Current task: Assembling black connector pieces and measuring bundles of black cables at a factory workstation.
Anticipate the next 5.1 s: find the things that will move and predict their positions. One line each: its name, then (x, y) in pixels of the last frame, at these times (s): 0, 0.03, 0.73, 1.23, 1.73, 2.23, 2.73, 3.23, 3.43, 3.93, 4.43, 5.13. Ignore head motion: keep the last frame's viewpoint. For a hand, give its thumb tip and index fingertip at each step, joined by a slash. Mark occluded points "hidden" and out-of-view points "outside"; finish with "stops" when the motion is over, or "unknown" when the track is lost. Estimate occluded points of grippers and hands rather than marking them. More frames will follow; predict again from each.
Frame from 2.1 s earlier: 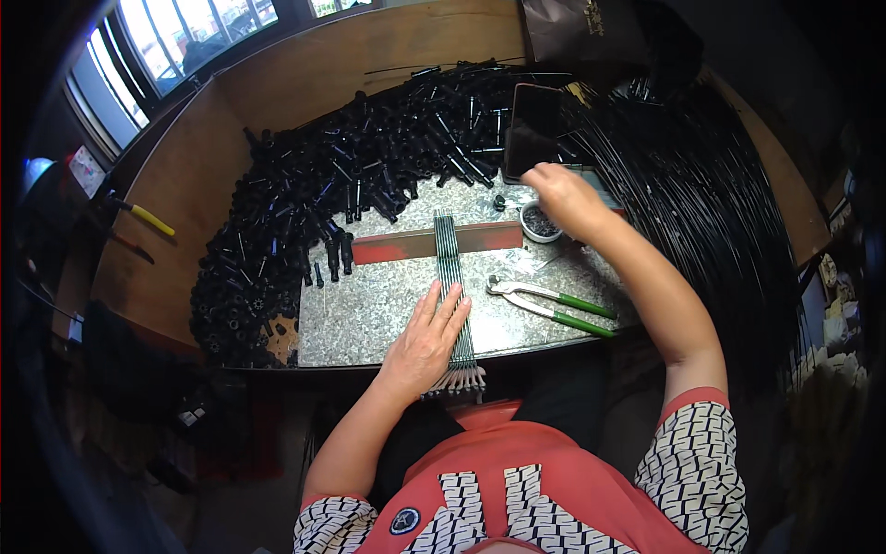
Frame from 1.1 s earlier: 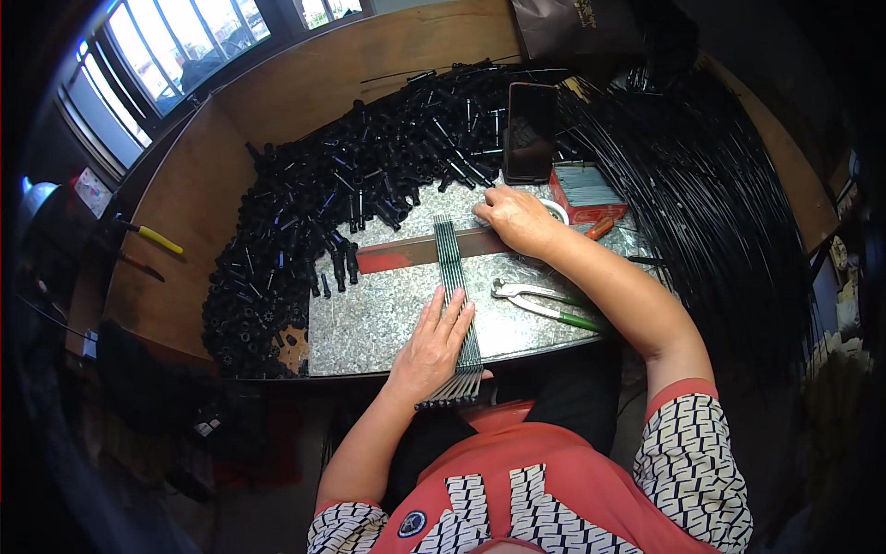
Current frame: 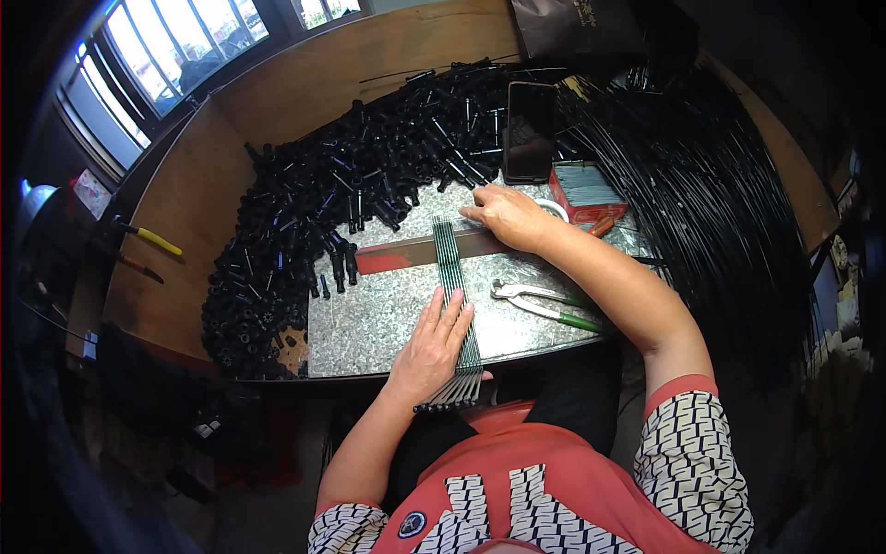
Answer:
bundle of black umbrella ribs: (457, 307) (457, 307) (457, 307) (457, 307) (460, 311) (444, 347) (452, 334) (454, 331) (454, 331) (458, 332) (464, 336) (447, 315)
thin silver wire: hidden hidden hidden hidden hidden hidden hidden (482, 313) (482, 314) (512, 306) (505, 327) (429, 371)
right hand: (484, 218)/(465, 210) (482, 218)/(466, 211) (477, 218)/(458, 210) (485, 212)/(460, 200) (600, 190)/(599, 192) (593, 188)/(595, 186) (559, 216)/(545, 205) (537, 310)/(496, 296) (538, 313)/(497, 299) (557, 292)/(534, 279) (551, 323)/(521, 313) (488, 376)/(460, 353)

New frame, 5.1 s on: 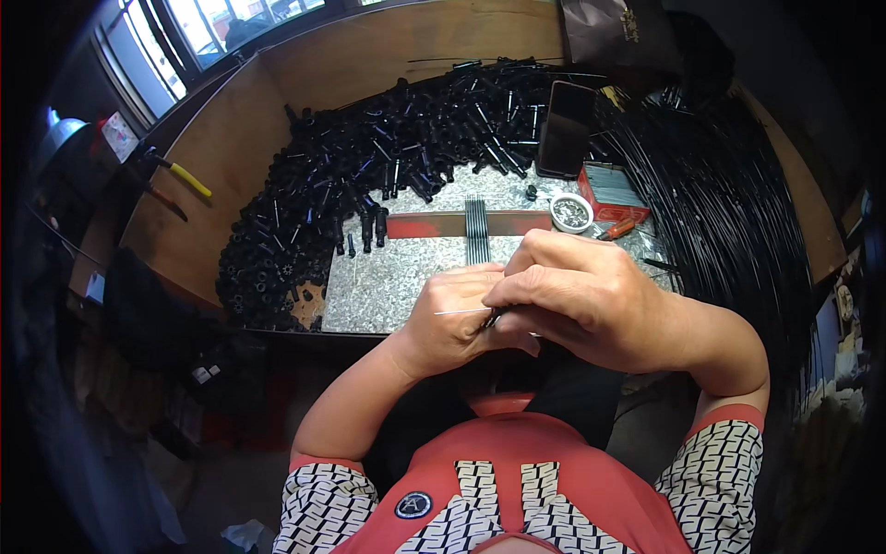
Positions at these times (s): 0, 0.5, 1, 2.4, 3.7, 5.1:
bundle of black umbrella ribs: (480, 270) (506, 279) (501, 289) (550, 286) (551, 376) (494, 359)
thin silver wire: hidden (432, 82) hidden (601, 153) hidden hidden
left hand: (528, 348)/(524, 303) (499, 342)/(501, 275) (518, 258)/(511, 256) (502, 365)/(512, 382) (493, 375)/(441, 231) (450, 239)/(449, 221)
right hand: (517, 324)/(497, 293) (569, 136)/(546, 107) unknown

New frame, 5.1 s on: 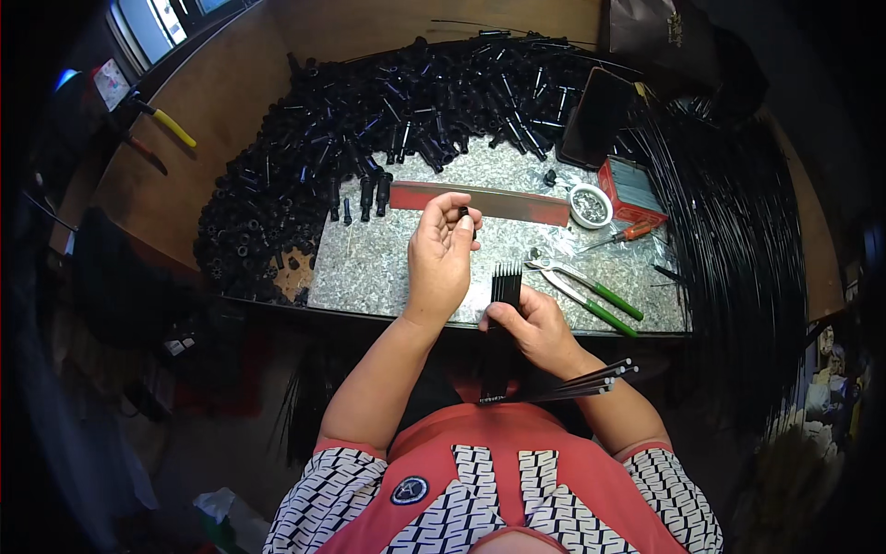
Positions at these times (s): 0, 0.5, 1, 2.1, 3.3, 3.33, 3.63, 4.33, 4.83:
slim black plastic notch piece: (465, 222) (468, 248) (473, 253) (474, 253) (473, 260) (473, 259) (474, 260) (472, 267) (466, 264)
thin silver wire: hidden (492, 268) (491, 270) (488, 269) (474, 264) (475, 264) (474, 267) (494, 271) (493, 272)
left hand: (465, 218)/(466, 197) (463, 240)/(467, 217) (464, 246)/(471, 223) (467, 248)/(471, 226) (476, 275)/(477, 250) (475, 276)/(477, 251) (469, 278)/(479, 257) (475, 286)/(483, 261) (455, 276)/(475, 267)

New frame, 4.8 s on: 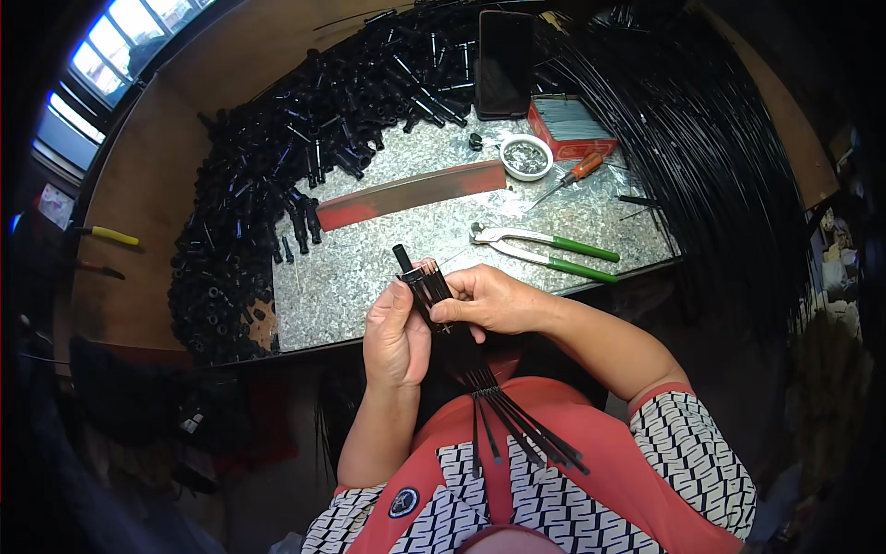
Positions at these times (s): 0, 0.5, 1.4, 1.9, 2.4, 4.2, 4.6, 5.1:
slim black plastic notch piece: (407, 266) (415, 263) (423, 258) (432, 255) (431, 249) (434, 251) (431, 252) hidden
black plastic runner sleeve: hidden hidden hidden hidden (454, 181) (437, 133) stops
left hand: (398, 282)/(419, 265) (405, 283)/(431, 260) (411, 272)/(438, 255) (418, 272)/(449, 244) (421, 264)/(447, 238) (425, 261)/(456, 251) (425, 259)/(455, 251) (418, 259)/(441, 242)
right hand: (432, 310)/(455, 317) (438, 298)/(454, 314) (473, 182)/(475, 180) (451, 123)/(435, 117) (430, 152)/(426, 167) (411, 225)/(406, 207) (409, 218)/(403, 203) (440, 263)/(420, 225)

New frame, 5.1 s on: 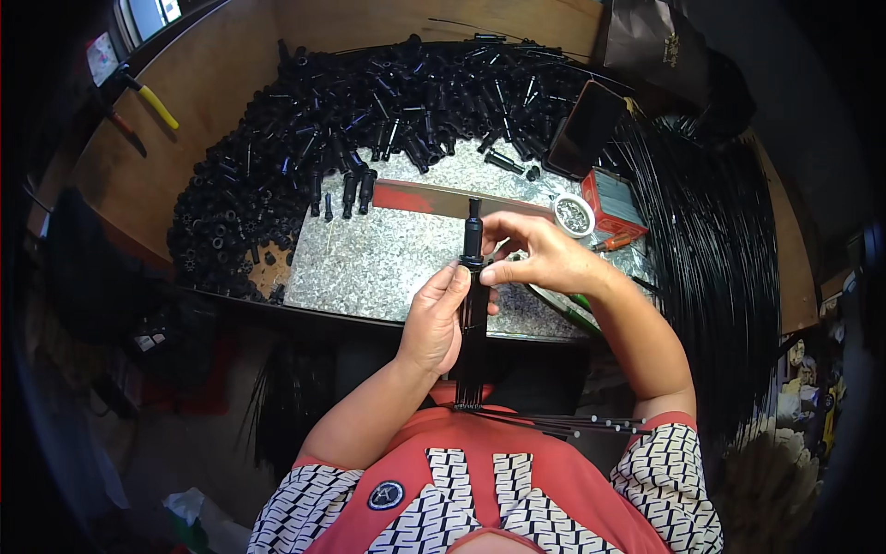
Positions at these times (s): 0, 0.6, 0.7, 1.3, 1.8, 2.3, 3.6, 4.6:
bundle of black umbrella ribs: (471, 357) (467, 360) (469, 359) (466, 357) (454, 356) (446, 350) (422, 326) (324, 294)
black plastic runner sleeve: (473, 233) (467, 234) (470, 233) (458, 238) (426, 241) (416, 239) (383, 233) (319, 245)
left hand: (462, 267)/(484, 260) (457, 270)/(483, 269) (458, 269)/(485, 270) (446, 275)/(471, 261) (422, 283)/(451, 259) (408, 275)/(442, 254) (390, 271)/(417, 231) (342, 278)/(325, 259)
right hand: (484, 278)/(472, 237) (475, 278)/(479, 265) (476, 276)/(481, 262) (466, 294)/(478, 290) (448, 293)/(443, 312) (441, 291)/(447, 319) (413, 278)/(430, 304) (354, 299)/(376, 303)

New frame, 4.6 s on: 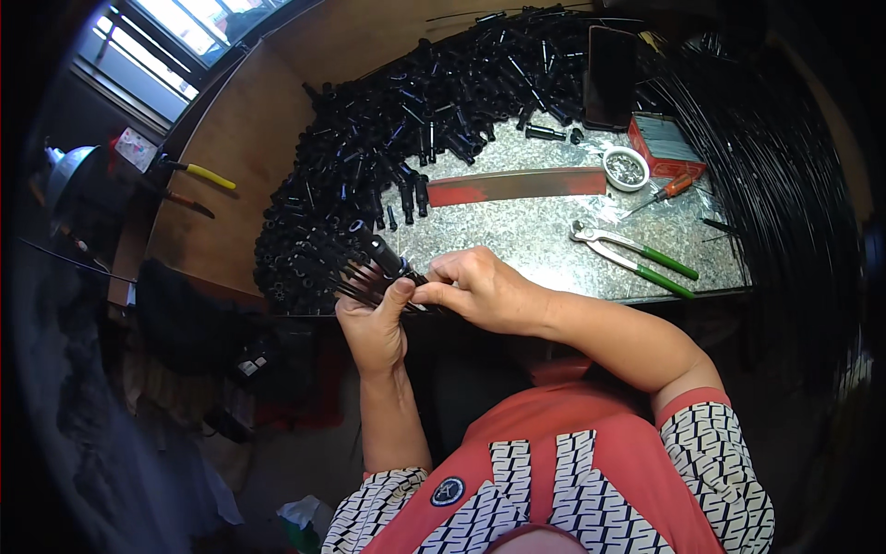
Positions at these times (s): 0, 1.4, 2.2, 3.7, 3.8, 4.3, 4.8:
bundle of black umbrella ribs: (395, 295) (388, 300) (392, 295) (448, 308) (444, 308) (449, 323) (442, 311)
black plastic runner sleeve: (381, 253) (361, 269) (378, 278) (439, 308) (435, 309) (451, 320) (445, 306)
green-handled pincers: (633, 256) (633, 256) (633, 256) (570, 265) (561, 271) (566, 363) (553, 354)
thin silver wire: hidden (407, 273) (418, 279) (481, 298) (476, 300) (485, 324) (477, 315)
left hand: (408, 278)/(389, 265) (412, 282)/(395, 268) (431, 289)/(410, 270) (505, 344)/(467, 268) (503, 338)/(464, 269) (495, 364)/(498, 310) (493, 358)/(492, 306)
right hand: (422, 294)/(445, 294) (420, 298)/(437, 295) (453, 313)/(467, 293) (591, 262)/(600, 245) (591, 275)/(599, 260) (580, 405)/(583, 389) (572, 393)/(582, 389)

